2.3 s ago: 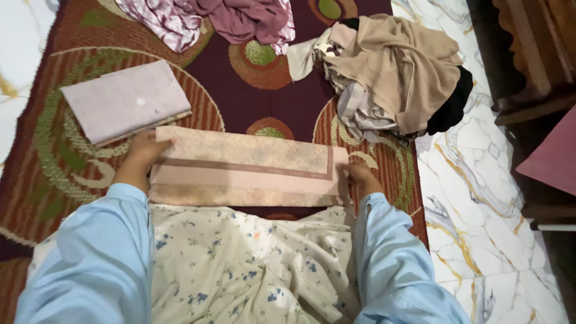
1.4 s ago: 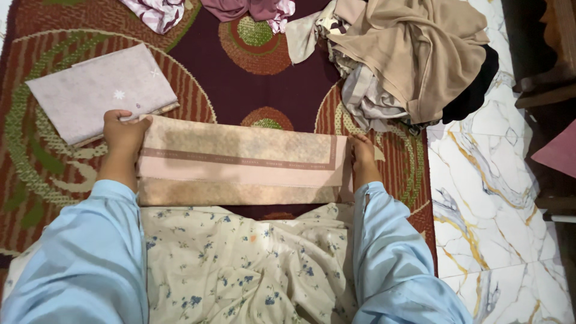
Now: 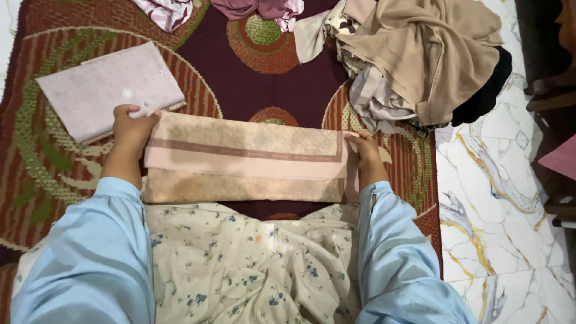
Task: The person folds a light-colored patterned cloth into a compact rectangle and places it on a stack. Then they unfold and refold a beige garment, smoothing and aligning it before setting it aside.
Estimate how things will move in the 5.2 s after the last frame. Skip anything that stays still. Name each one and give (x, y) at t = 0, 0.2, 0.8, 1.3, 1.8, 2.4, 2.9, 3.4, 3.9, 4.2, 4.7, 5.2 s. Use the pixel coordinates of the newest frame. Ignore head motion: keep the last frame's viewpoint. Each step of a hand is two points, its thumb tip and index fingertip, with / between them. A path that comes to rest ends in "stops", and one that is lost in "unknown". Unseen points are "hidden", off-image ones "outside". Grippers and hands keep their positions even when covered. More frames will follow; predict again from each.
peach patterned cloth with pink border: (251, 161) (254, 158) (258, 155) (258, 155) (261, 155) (267, 78) (260, 94) (265, 100) (264, 109) (263, 105) stops
left hand: (158, 114)/(135, 109) (159, 115)/(137, 108) (241, 154)/(235, 129) (184, 133)/(156, 119) (187, 142)/(188, 141) (269, 27)/(275, 10) (254, 180)/(265, 159) (253, 181)/(254, 181) (236, 140)/(238, 141) (231, 142)/(228, 141) (238, 156)/(230, 156) (225, 158)/(217, 158)
right hand: (350, 136)/(354, 131) (352, 133)/(360, 128) (267, 150)/(272, 131) (345, 141)/(366, 140) (337, 149)/(344, 148) (294, 160)/(289, 157) (292, 168)/(308, 161) (298, 175)/(299, 174) (298, 152)/(296, 150) (298, 142)/(298, 144) (295, 146)/(295, 152) (291, 154)/(291, 157)

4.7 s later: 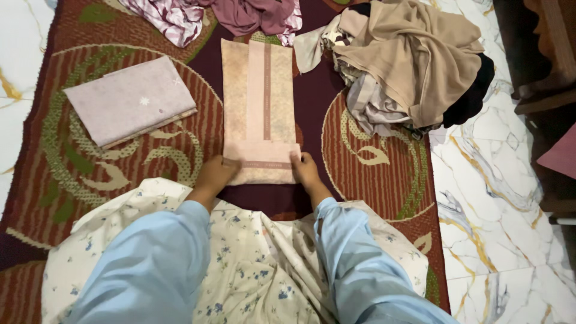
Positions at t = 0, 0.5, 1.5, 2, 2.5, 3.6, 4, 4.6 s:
peach patterned cloth with pink border: (259, 114) (258, 116) (257, 115) (258, 123) (259, 129) (263, 135) (281, 134) (349, 134)
left hand: (238, 164)/(230, 164) (226, 166)/(218, 166) (235, 165)/(234, 157) (230, 193)/(230, 194) (235, 197)/(236, 198) (298, 199)/(296, 187) (220, 169)/(223, 158) outside
right hand: (292, 154)/(293, 160) (289, 162)/(290, 165) (286, 165)/(284, 161) (291, 192)/(287, 192) (290, 190)/(280, 190) (301, 98)/(304, 102) (396, 77)/(384, 78) (558, 88)/(520, 86)

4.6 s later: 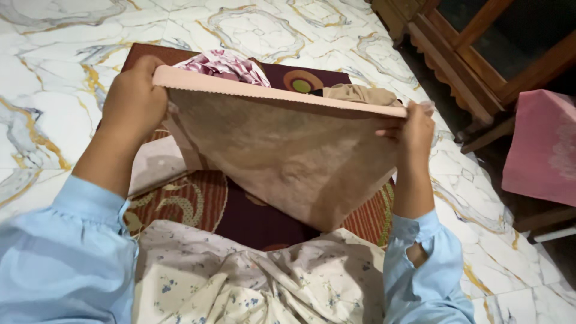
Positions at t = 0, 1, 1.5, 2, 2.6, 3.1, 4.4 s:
peach patterned cloth with pink border: (288, 144) (239, 126) (242, 161) (241, 164) (238, 155) (238, 155) (249, 190)
left hand: (154, 87)/(165, 71) (141, 157)/(150, 145) (160, 207)/(166, 205) (165, 161)/(163, 163) (166, 173)/(147, 170) (156, 185)/(150, 186) (173, 209)/(166, 205)
right hand: (412, 103)/(397, 108) (348, 163)/(342, 162) (339, 201)/(336, 201) (330, 168)/(323, 169) (319, 178)/(320, 180) (321, 192)/(325, 197) (325, 199)/(331, 197)

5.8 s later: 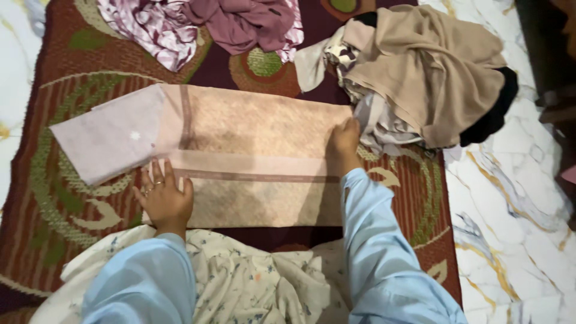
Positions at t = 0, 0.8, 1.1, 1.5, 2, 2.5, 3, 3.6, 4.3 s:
peach patterned cloth with pink border: (255, 162) (253, 167) (249, 176) (257, 178) (265, 183) (263, 195) (258, 190) stops
left hand: (186, 178)/(166, 159) (183, 177)/(164, 159) (195, 177)/(178, 158) (271, 162)/(274, 137) (223, 141)/(223, 142) (152, 190)/(156, 183) (164, 156)/(145, 150) (168, 150)/(153, 146) (238, 206)/(236, 201)
right hand: (338, 122)/(348, 117) (358, 159)/(359, 159) (359, 177)/(354, 183) (356, 172)/(351, 177) (361, 176)/(356, 180) (366, 178)/(362, 183) (358, 158)/(359, 162) (363, 158)/(369, 154) (358, 179)/(368, 173)

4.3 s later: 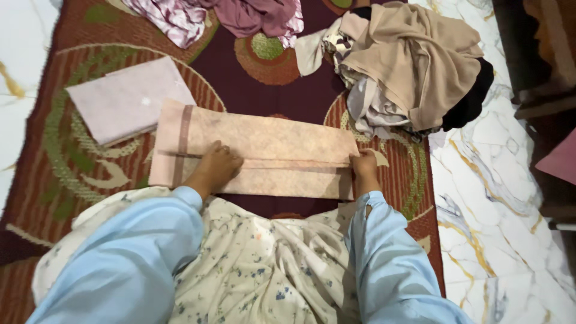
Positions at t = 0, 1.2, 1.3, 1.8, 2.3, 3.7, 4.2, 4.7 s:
left hand: (236, 168)/(234, 164) (168, 143)/(167, 153) (183, 146)/(173, 158) (167, 136)/(156, 138) (175, 110)/(160, 108) (254, 153)/(252, 131) (191, 137)/(175, 119) (182, 140)/(163, 138)
right hand: (349, 153)/(359, 148) (349, 158)/(348, 159) (350, 158)/(347, 160) (351, 161)/(349, 160) (357, 131)/(358, 130) (261, 144)/(262, 128) (341, 144)/(354, 135) (340, 139)/(353, 138)

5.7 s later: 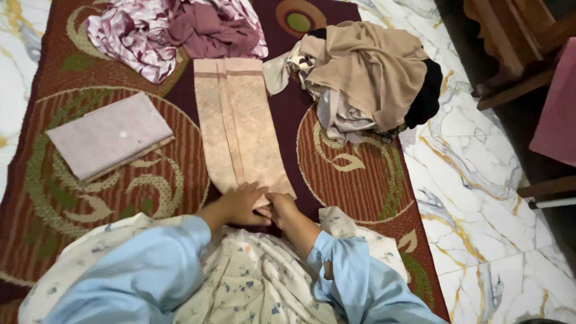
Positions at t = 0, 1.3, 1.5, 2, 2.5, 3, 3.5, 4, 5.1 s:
peach patterned cloth with pink border: (240, 131) (242, 145) (239, 136) (237, 132) (236, 132) (238, 135) (241, 154) (239, 144) (236, 143)
left hand: (258, 218)/(262, 191) (223, 205)/(224, 200) (216, 168)/(215, 171) (214, 170)/(210, 176) (208, 170)/(199, 172) (236, 198)/(240, 179) (222, 200)/(223, 202) (209, 155)/(208, 163) (235, 169)/(227, 153)
right hand: (267, 193)/(265, 196) (285, 200)/(289, 193) (278, 164)/(279, 164) (272, 161)/(273, 172) (274, 161)/(281, 166) (264, 196)/(253, 175) (288, 192)/(284, 192) (275, 152)/(276, 161) (255, 164)/(260, 151)

